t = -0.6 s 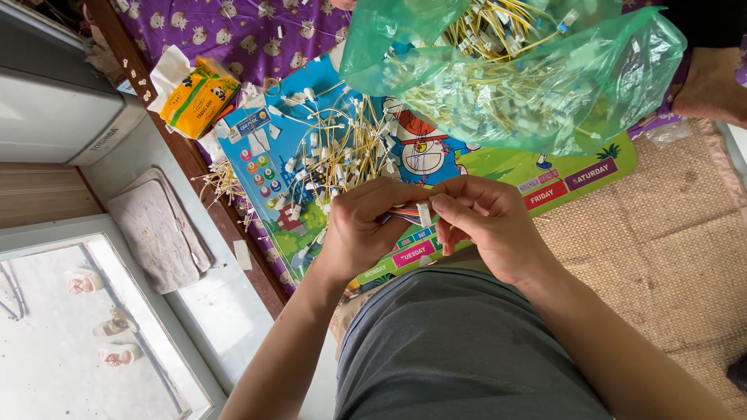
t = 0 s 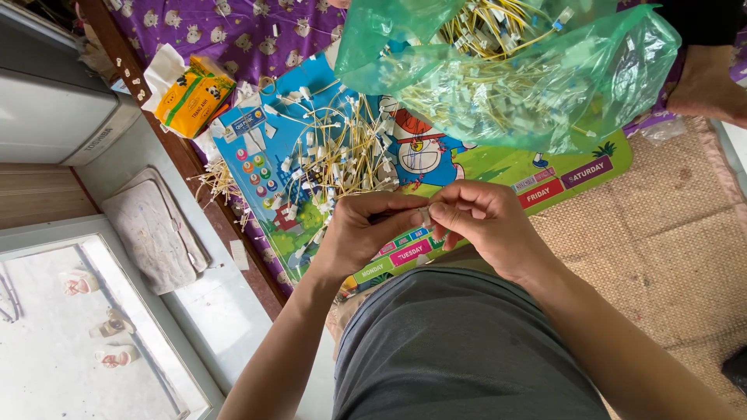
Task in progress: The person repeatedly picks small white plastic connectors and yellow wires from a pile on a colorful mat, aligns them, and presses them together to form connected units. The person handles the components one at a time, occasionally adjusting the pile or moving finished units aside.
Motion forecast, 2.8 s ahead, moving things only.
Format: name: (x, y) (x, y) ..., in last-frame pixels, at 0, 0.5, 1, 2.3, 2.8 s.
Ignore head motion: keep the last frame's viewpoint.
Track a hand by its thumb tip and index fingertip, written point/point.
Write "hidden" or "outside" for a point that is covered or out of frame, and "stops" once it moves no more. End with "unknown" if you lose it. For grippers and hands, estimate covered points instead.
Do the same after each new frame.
multicolored wire bundle with white connector: (420, 216) (358, 202) (354, 195) hidden hidden
yellow wire with white connectors: hidden hidden (397, 188) (435, 222) (463, 241)
short wire bundle with white connector: hidden hidden hidden (402, 175) (434, 194)
left hand: (424, 219)/(429, 204) (361, 196)/(362, 191) (354, 190)/(355, 188) (400, 182)/(398, 182) (430, 197)/(434, 191)
right hand: (433, 211)/(427, 213) (463, 172)/(468, 183) (400, 192)/(397, 192) (439, 211)/(441, 207) (439, 202)/(430, 200)

